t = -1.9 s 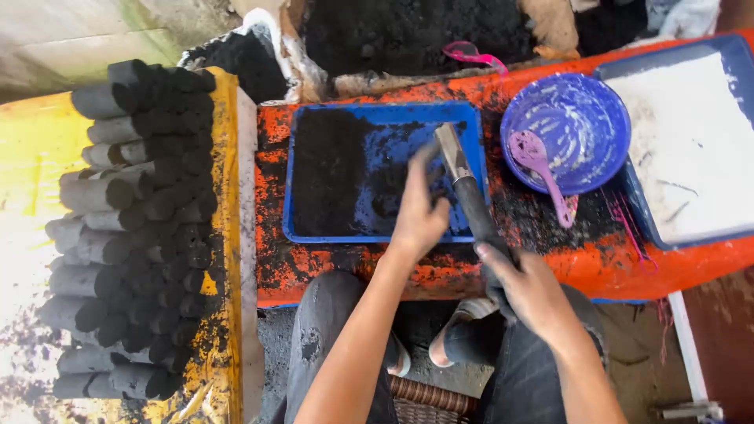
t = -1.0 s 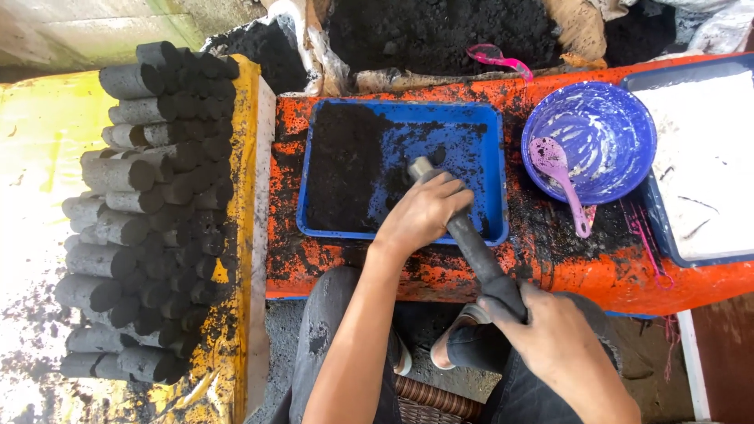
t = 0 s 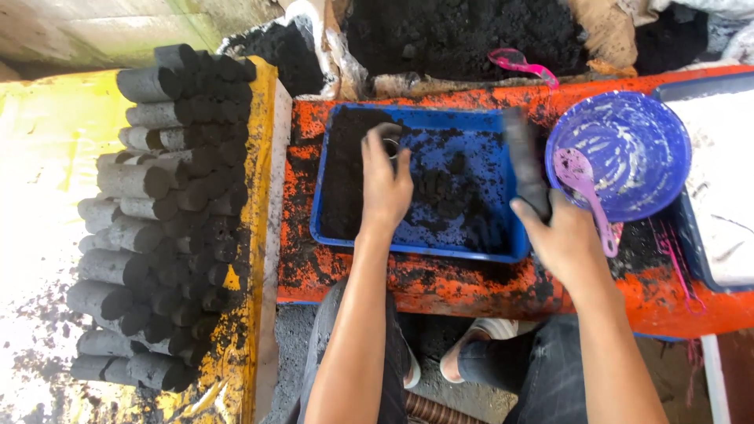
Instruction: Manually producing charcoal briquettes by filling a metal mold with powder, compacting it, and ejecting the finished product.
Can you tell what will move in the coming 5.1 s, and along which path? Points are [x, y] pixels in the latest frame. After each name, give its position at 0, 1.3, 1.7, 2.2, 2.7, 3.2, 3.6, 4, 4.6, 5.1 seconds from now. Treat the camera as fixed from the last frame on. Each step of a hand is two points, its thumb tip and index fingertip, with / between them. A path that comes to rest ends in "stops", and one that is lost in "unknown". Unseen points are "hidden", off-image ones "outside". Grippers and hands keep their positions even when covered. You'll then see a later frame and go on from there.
metal tube mold: [390, 147] [428, 138] stops
black plunger rod: [527, 167] [486, 160] stops
left hand: [405, 148]/[392, 128] [338, 118]/[334, 105] [380, 137]/[384, 119] [365, 226]/[337, 202] [421, 224]/[420, 206] [452, 221]/[438, 207] [429, 218]/[416, 200] [407, 207]/[410, 190] [364, 183]/[365, 160] [369, 181]/[377, 165]
right hand: [512, 203]/[539, 221] [423, 160]/[440, 181] [444, 174]/[455, 186] [440, 198]/[438, 184] [434, 198]/[428, 183] [446, 185]/[441, 175] [442, 197]/[433, 195] [441, 199]/[423, 185] [411, 186]/[390, 176] [432, 191]/[422, 186]

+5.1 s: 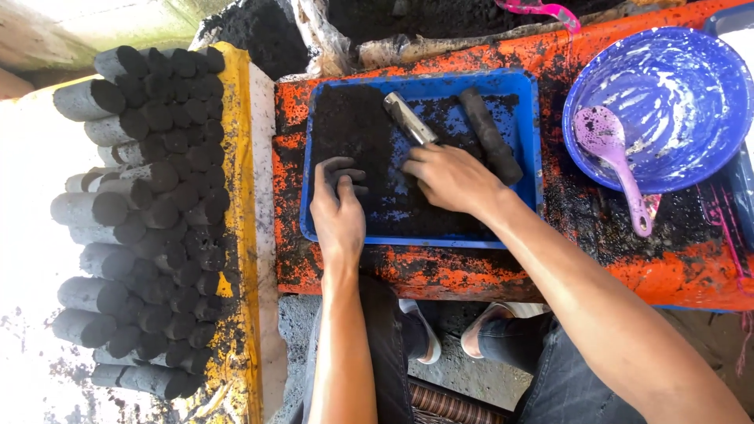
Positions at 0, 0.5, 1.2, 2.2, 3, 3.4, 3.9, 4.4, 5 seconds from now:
metal tube mold: [410, 120] [410, 120] [410, 120] [391, 124] [362, 162] [370, 194] [357, 187] [364, 184] [365, 182]
left hand: [341, 181]/[349, 161] [357, 175]/[368, 163] [420, 213]/[413, 209] [324, 159]/[341, 166] [311, 174]/[299, 169] [307, 169]/[297, 166] [305, 170]/[299, 168] [301, 171]/[298, 169] [295, 173]/[297, 166]
right hand: [422, 179]/[411, 174] [407, 204]/[400, 203] [429, 183]/[427, 164] [387, 168]/[398, 105] [373, 205]/[362, 146] [379, 230]/[373, 169] [362, 232]/[358, 173] [368, 234]/[376, 167] [370, 182]/[369, 152]

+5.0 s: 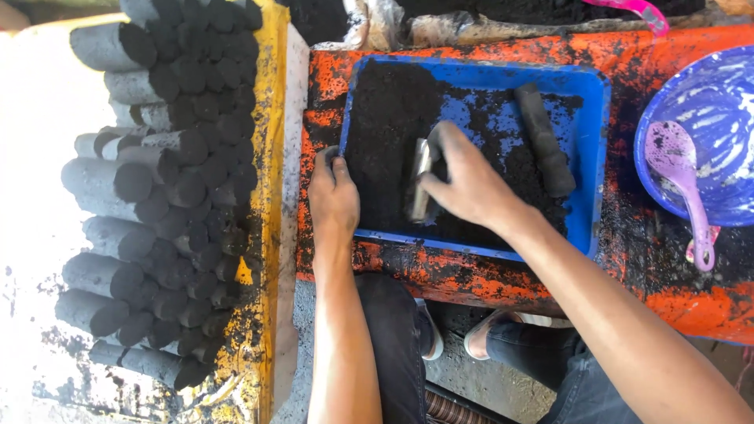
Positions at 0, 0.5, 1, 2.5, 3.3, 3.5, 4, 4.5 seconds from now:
left hand: [336, 159]/[337, 150] [332, 146]/[328, 129] [349, 146]/[348, 131] [486, 187]/[497, 167] [539, 198]/[514, 207] [535, 199]/[524, 174] [530, 207]/[538, 180] [537, 170]/[524, 161]
right hand: [422, 179]/[424, 144] [419, 180]/[436, 161] [410, 192]/[428, 161] [539, 219]/[535, 215] [609, 250]/[617, 218] [617, 238]/[629, 211] [611, 237]/[605, 206] [545, 238]/[540, 203]

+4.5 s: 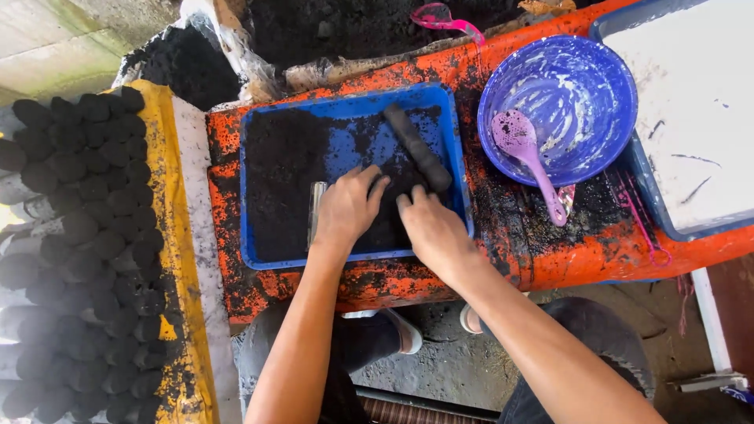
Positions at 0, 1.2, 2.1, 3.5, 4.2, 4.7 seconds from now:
left hand: [387, 179]/[382, 173] [392, 209]/[392, 190] [376, 165]/[372, 139] [382, 193]/[379, 166] [398, 182]/[385, 182] [413, 213]/[413, 187]
right hand: [414, 232]/[405, 204] [417, 204]/[418, 188] [397, 240]/[393, 230] [402, 182]/[401, 176] [421, 182]/[417, 180] [420, 187]/[427, 174]

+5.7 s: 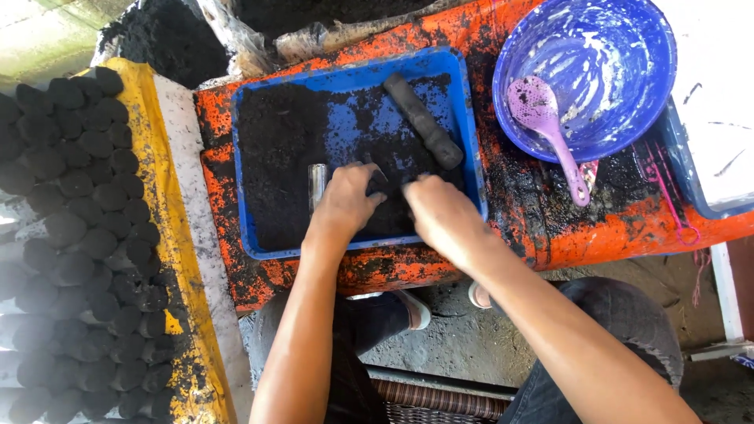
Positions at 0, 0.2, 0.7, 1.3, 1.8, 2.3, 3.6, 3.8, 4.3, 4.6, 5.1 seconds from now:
left hand: [378, 195]/[375, 174] [388, 175]/[381, 169] [393, 169]/[370, 142] [404, 184]/[397, 178] [394, 232]/[358, 200] [399, 211]/[384, 202] [413, 180]/[399, 167] [413, 173]/[400, 151] [428, 196]/[423, 187] [397, 164]/[379, 149] [393, 213]/[394, 193]
right hand: [421, 221]/[414, 210] [423, 206]/[421, 195] [410, 172]/[414, 157] [418, 166]/[423, 165] [431, 230]/[436, 205] [440, 219]/[438, 212] [433, 169]/[438, 161] [431, 177]/[436, 160] [428, 174]/[432, 159] [411, 213]/[417, 176] [411, 226]/[413, 192]

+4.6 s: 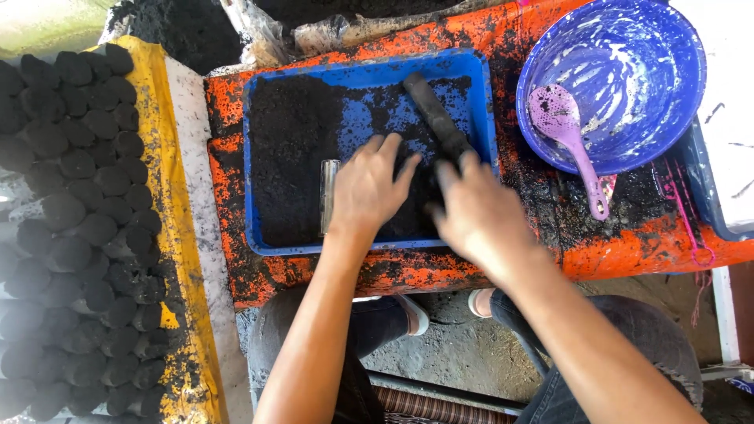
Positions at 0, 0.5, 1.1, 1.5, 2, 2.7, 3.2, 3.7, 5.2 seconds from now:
left hand: [418, 159]/[400, 143] [407, 211]/[409, 190] [416, 156]/[409, 145] [423, 158]/[412, 156] [414, 157]/[411, 158] [415, 172]/[404, 165] [418, 184]/[418, 161] [426, 148]/[412, 160] [456, 201]/[446, 193]
right hand: [432, 211]/[439, 174] [430, 226]/[432, 190] [433, 155]/[435, 140] [437, 161]/[442, 157] [451, 167]/[449, 161] [452, 162]/[456, 169] [456, 164]/[461, 155] stops

